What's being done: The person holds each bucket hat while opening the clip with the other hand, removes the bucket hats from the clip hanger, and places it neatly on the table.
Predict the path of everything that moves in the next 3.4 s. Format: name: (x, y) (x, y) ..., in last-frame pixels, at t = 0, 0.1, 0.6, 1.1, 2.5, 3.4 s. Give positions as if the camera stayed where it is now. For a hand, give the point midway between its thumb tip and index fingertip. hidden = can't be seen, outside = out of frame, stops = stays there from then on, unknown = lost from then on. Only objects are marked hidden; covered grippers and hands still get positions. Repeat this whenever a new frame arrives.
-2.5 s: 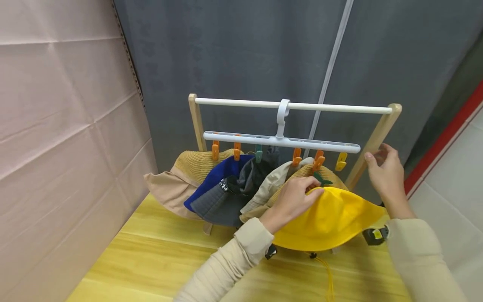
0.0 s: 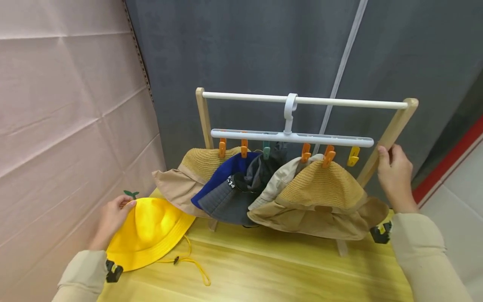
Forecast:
yellow bucket hat: (149, 232) (152, 232) (163, 237) hidden (159, 213) (159, 213)
left hand: (131, 202) (132, 201) (146, 219) unknown

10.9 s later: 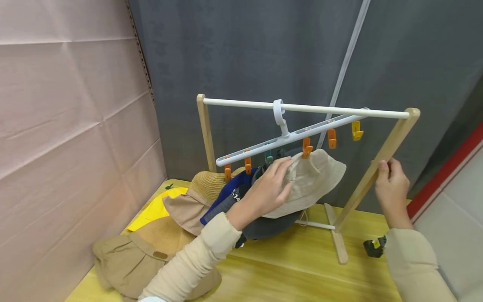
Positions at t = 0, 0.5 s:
left hand: (292, 170) (300, 159)

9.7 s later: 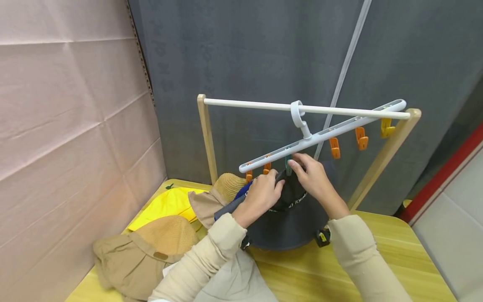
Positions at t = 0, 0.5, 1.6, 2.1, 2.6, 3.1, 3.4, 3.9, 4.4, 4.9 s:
black lettered bucket hat: (287, 211) (284, 216) (304, 278) (306, 280) (295, 279) stops
blue bucket hat: (243, 191) (243, 191) (243, 191) (243, 191) (243, 191) (243, 191) (243, 191) (277, 207) (279, 212) (283, 213)
left hand: (282, 179) (281, 178) (306, 256) (300, 257) (276, 189) (268, 171) (271, 167) (274, 171) (277, 171) (278, 167)
right hand: (292, 159) (292, 158) (292, 157) (292, 158) (292, 158) (291, 158) (292, 158) (291, 170) (285, 186) (289, 189)

